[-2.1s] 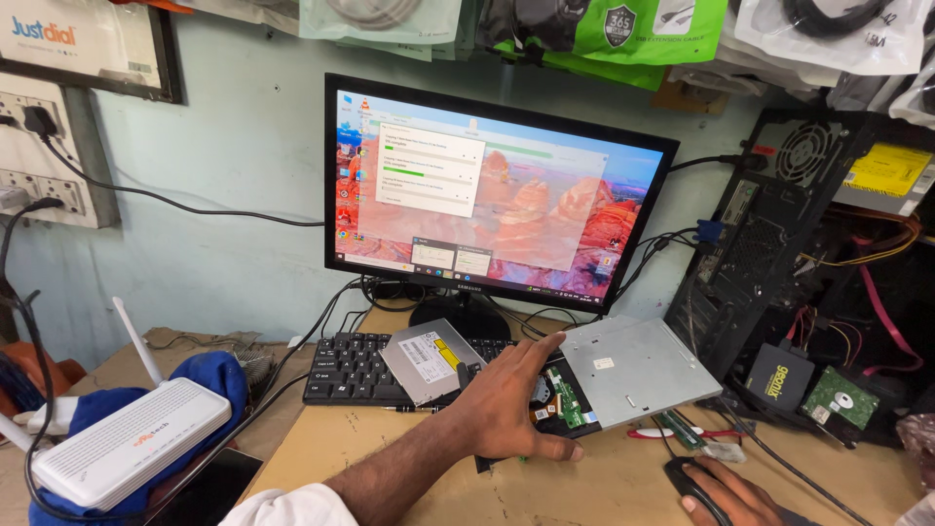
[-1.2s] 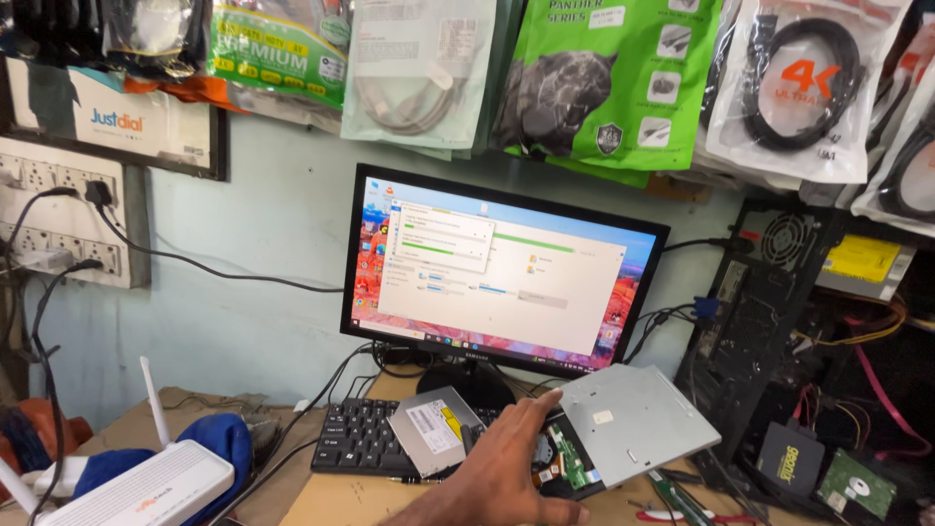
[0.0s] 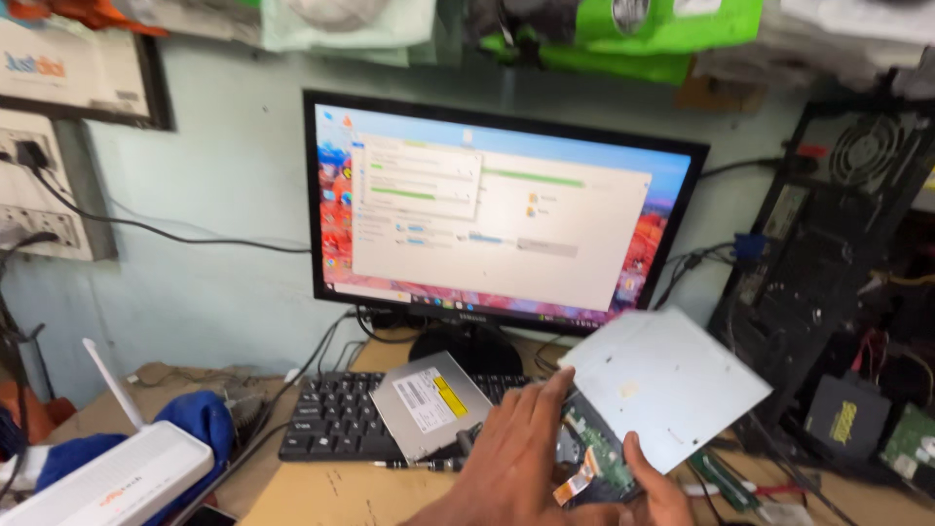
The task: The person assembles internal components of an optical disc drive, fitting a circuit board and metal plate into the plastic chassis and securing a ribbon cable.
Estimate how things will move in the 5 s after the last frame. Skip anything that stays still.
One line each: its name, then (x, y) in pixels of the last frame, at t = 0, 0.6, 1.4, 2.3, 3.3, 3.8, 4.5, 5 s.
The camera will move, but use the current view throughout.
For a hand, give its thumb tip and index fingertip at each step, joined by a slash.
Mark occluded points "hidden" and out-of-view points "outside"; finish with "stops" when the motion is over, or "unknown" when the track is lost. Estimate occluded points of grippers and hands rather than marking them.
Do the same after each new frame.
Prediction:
slim optical drive with open black tray: (628, 424) (648, 429) (671, 426) (743, 420) (770, 408) (733, 415) (715, 417) (713, 409)
thin perforated metal cover plate: hidden outside outside outside outside outside outside (650, 343)
left hand: (615, 511)/(557, 369) (580, 447)/(560, 375) (550, 397)/(552, 363) (506, 375)/(511, 356) (529, 409)/(526, 394) outside outside (678, 420)/(632, 311)
right hand: (632, 431)/(601, 414) (683, 433)/(628, 414) (719, 428)/(649, 412) (803, 429)/(751, 392) (833, 416)/(761, 384) (786, 420)/(709, 401) (757, 422)/(702, 403) (766, 428)/(699, 405)

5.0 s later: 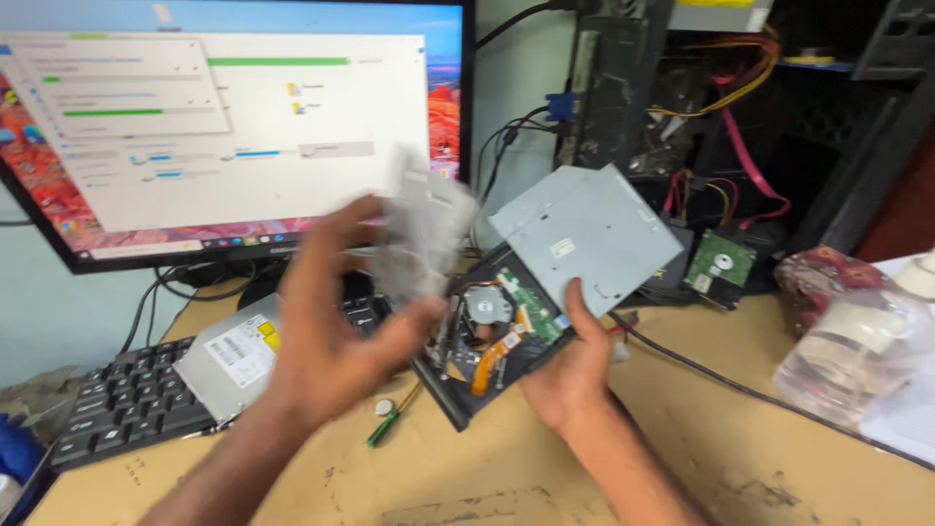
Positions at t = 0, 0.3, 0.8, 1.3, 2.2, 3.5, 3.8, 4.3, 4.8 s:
slim optical drive with open black tray: (533, 281) (529, 290) (528, 293) (524, 297) (557, 282) (571, 281) (557, 286) (512, 313) (482, 334)
thin perforated metal cover plate: (421, 231) (320, 232) (437, 367) (450, 408) (472, 371) (342, 370) (333, 350) (366, 284) (413, 298)
left hand: (439, 311)/(377, 198) (317, 278)/(288, 226) (430, 381)/(362, 273) (437, 359)/(418, 350) (448, 432)/(453, 310) (383, 428)/(308, 343) (356, 412)/(302, 311) (379, 362)/(320, 224) (404, 397)/(391, 262)
right hand: (578, 286)/(523, 280) (575, 283)/(517, 276) (568, 289)/(520, 277) (567, 285)/(507, 279) (599, 275)/(548, 259) (618, 269)/(564, 257) (603, 269)/(549, 264) (556, 280)/(508, 291) (526, 289)/(473, 310)

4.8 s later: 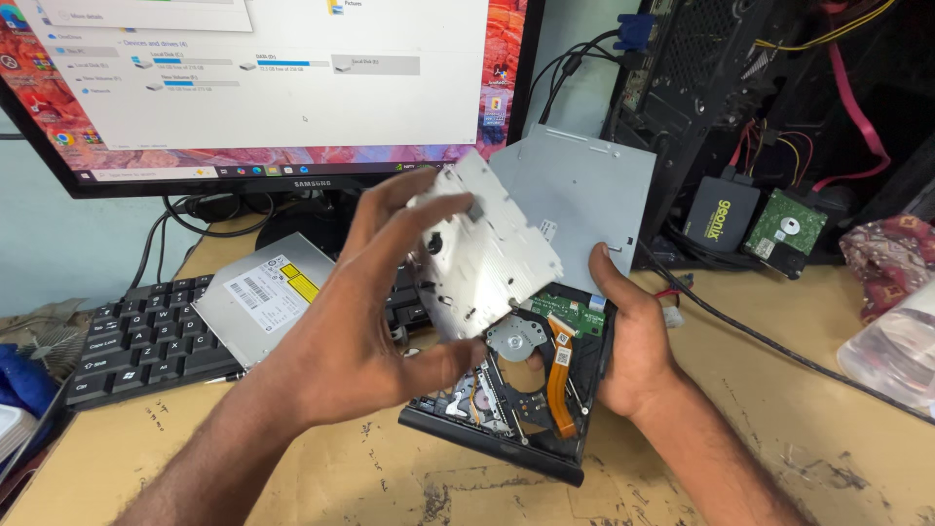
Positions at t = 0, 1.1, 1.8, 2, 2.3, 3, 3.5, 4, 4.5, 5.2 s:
slim optical drive with open black tray: (544, 292) (543, 291) (537, 294) (538, 294) (535, 295) (537, 297) (545, 294) (534, 287) (535, 291) (560, 282)
thin perforated metal cover plate: (479, 245) (463, 230) (476, 250) (491, 267) (467, 228) (466, 228) (522, 282) (538, 356) (533, 369) (538, 332)
left hand: (471, 358)/(463, 199) (460, 340)/(439, 175) (470, 356)/(449, 186) (478, 364)/(454, 191) (471, 321)/(425, 182) (469, 318)/(421, 183) (499, 387)/(463, 199) (502, 456)/(529, 234) (481, 438)/(545, 273) (501, 413)/(474, 238)
right hand: (603, 244)/(533, 265) (611, 239)/(529, 257) (609, 241)/(533, 261) (608, 241)/(530, 256) (607, 242)/(529, 262) (607, 241)/(530, 263) (605, 246)/(534, 257) (603, 243)/(533, 259) (578, 263)/(542, 275) (598, 245)/(570, 246)

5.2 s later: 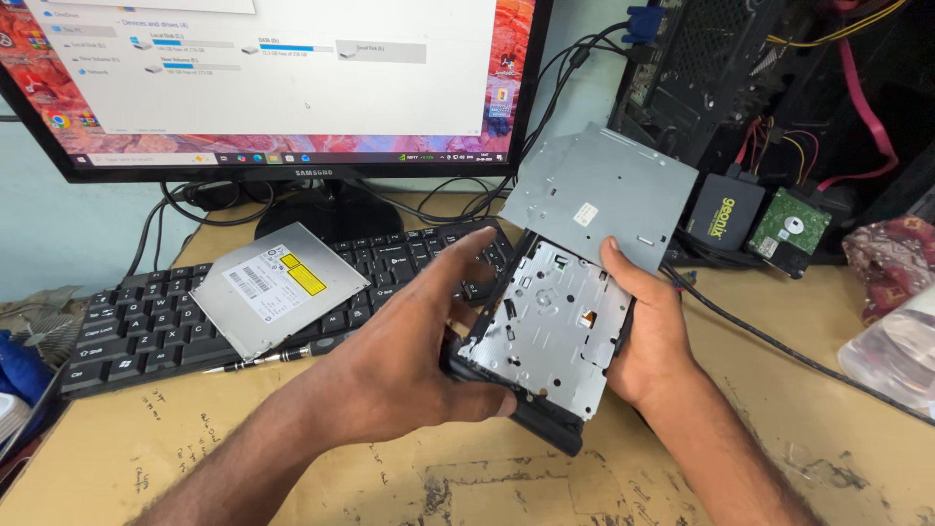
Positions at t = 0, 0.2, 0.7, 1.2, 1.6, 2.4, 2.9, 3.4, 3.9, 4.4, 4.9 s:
slim optical drive with open black tray: (570, 278) (572, 277) (576, 277) (582, 275) (583, 275) (582, 274) (589, 270) (587, 271) (590, 271) stops
thin perforated metal cover plate: (551, 327) (554, 329) (560, 327) (568, 316) (567, 311) (564, 307) (566, 303) (568, 311) stops
left hand: (512, 408)/(486, 230) (496, 398)/(494, 240) (487, 375)/(521, 294) (501, 349)/(509, 302) (469, 334)/(501, 308) (467, 307)/(494, 287) (454, 311)/(503, 290) (478, 326)/(509, 309) (460, 320)/(501, 299) (472, 310)/(502, 293) (470, 314)/(502, 301)
right hand: (610, 241)/(581, 241) (614, 241)/(583, 242) (622, 240)/(588, 241) (628, 241)/(587, 243) (627, 245)/(590, 240) (632, 241)/(598, 237) (637, 237)/(598, 233) (637, 237)/(600, 234) (641, 237)/(607, 235) (647, 234)/(610, 234) (650, 234)/(613, 235)

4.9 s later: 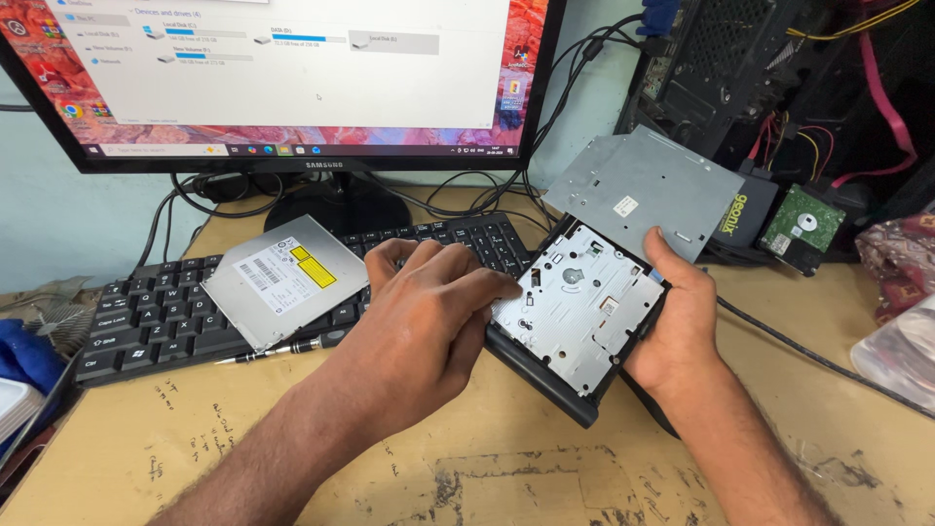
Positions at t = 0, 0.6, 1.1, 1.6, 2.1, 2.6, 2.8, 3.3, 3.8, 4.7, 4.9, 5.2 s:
slim optical drive with open black tray: (599, 263) (600, 261) (601, 261) (601, 262) (593, 266) (594, 266) (592, 265) (587, 265) (584, 267) (577, 275) stops
left hand: (478, 310)/(510, 297) (473, 309)/(504, 293) (477, 311)/(504, 293) (462, 289)/(479, 261) (492, 340)/(512, 313) (484, 309)/(507, 303) (485, 315)/(513, 299) (501, 327)/(525, 301) (504, 328)/(526, 299) (518, 322)/(536, 293) (516, 323)/(536, 294) (522, 338)/(537, 301)
right hand: (656, 230)/(619, 231) (660, 228)/(624, 227) (659, 231)/(622, 231) (659, 227)/(622, 228) (649, 229)/(613, 232) (650, 229)/(612, 234) (647, 231)/(611, 236) (640, 231)/(597, 231) (637, 232)/(593, 235) (629, 235)/(585, 237) stops

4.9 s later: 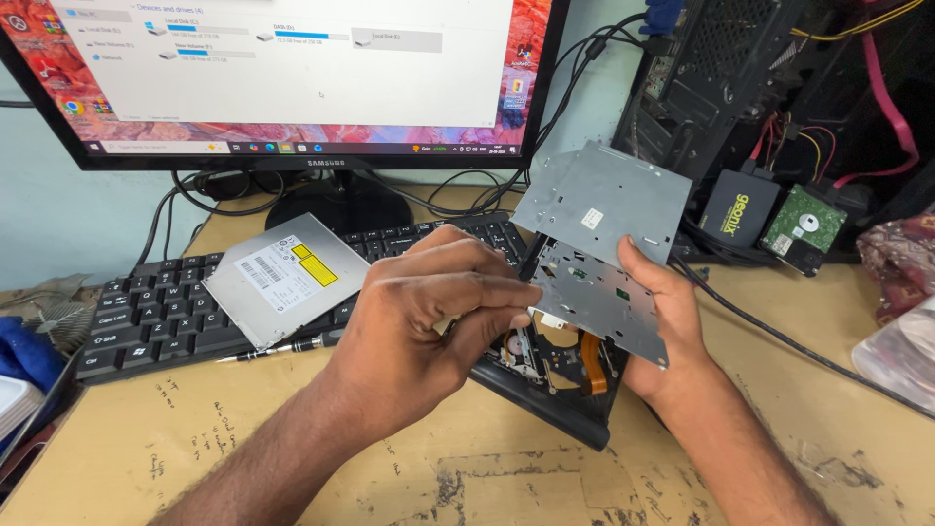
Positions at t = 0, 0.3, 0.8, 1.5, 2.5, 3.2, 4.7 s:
slim optical drive with open black tray: (577, 278) (578, 281) (586, 270) (575, 284) (567, 211) (572, 238) (527, 322)
thin perforated metal cover plate: (596, 300) (598, 303) (576, 319) (567, 326) (582, 278) (580, 309) (536, 355)
left hand: (520, 323)/(540, 295) (526, 338)/(541, 301) (513, 329)/(512, 294) (521, 329)/(512, 291) (534, 320)/(528, 311) (528, 336)/(524, 328) (483, 356)/(476, 354)
right hand: (631, 239)/(589, 245) (631, 241)/(584, 245) (642, 233)/(598, 235) (662, 224)/(585, 234) (660, 247)/(592, 239) (644, 249)/(574, 255) (607, 255)/(574, 262)

